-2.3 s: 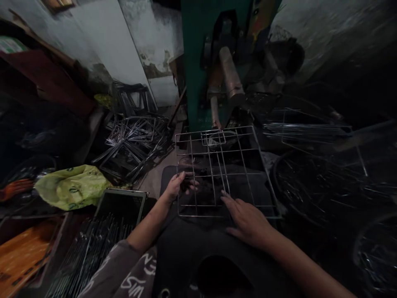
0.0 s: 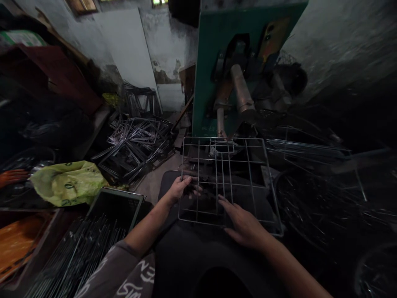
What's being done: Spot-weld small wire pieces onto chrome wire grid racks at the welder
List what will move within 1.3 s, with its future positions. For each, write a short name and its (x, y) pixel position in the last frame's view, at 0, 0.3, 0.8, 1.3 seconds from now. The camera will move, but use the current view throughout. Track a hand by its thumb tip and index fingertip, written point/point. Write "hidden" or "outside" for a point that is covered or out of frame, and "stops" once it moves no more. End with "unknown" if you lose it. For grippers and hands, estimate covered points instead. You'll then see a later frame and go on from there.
chrome wire grid rack: (227, 180) (221, 176) (230, 171) (230, 168)
left hand: (191, 179)/(197, 180) (186, 176)/(191, 177) (196, 168)/(201, 170) (197, 165)/(202, 167)
right hand: (230, 227)/(217, 200) (223, 223)/(212, 197) (230, 214)/(221, 189) (231, 210)/(222, 186)

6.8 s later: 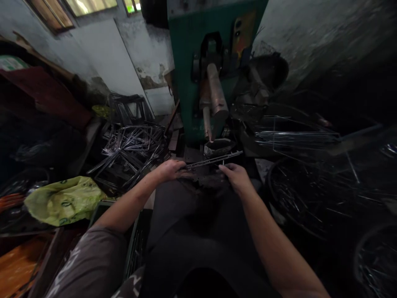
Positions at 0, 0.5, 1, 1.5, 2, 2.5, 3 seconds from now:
chrome wire grid rack: (211, 161) (204, 158) (202, 155) (201, 153) (200, 153) (204, 151) (205, 149)
left hand: (186, 171)/(184, 172) (180, 170)/(178, 170) (178, 167)/(176, 168) (179, 164)/(179, 165) (181, 163)/(180, 164) (185, 163)/(186, 162) (188, 167)/(186, 168)
right hand: (220, 164)/(223, 169) (213, 155)/(214, 158) (209, 151)/(211, 154) (209, 146)/(212, 149) (209, 144)/(211, 146) (213, 145)/(215, 149) (215, 142)/(219, 147)

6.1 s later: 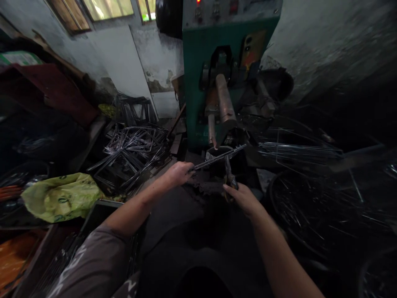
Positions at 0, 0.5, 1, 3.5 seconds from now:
chrome wire grid rack: (217, 158) (217, 160) (211, 159) (210, 161)
metal pliers: (230, 178) (231, 179) (224, 178) (287, 245)
right hand: (223, 186)/(226, 189) (224, 184)/(226, 188) (222, 182)/(222, 181) (288, 254)/(288, 253)

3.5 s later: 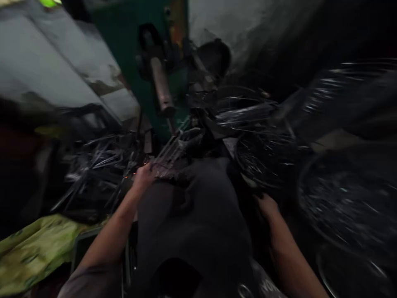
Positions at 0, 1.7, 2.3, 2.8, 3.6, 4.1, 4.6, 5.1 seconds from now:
chrome wire grid rack: (171, 149) (170, 147) (176, 149) (182, 143) (183, 135) (182, 129) (179, 128) (184, 130)
left hand: (156, 167)/(155, 171) (156, 167)/(154, 170) (157, 169)/(154, 173) (164, 165)/(162, 168) (170, 157)/(167, 161) (169, 150)/(167, 154) unknown

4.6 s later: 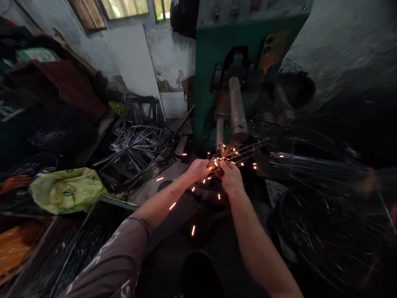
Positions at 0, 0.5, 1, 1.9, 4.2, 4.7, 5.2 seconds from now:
chrome wire grid rack: (239, 155) (240, 158) (240, 158) (229, 162) (197, 223) (199, 225) (201, 228)
right hand: (221, 161)/(222, 163) (223, 177)/(225, 177) (221, 177)/(223, 176) (218, 187)/(220, 181) (282, 262)/(260, 227) unknown

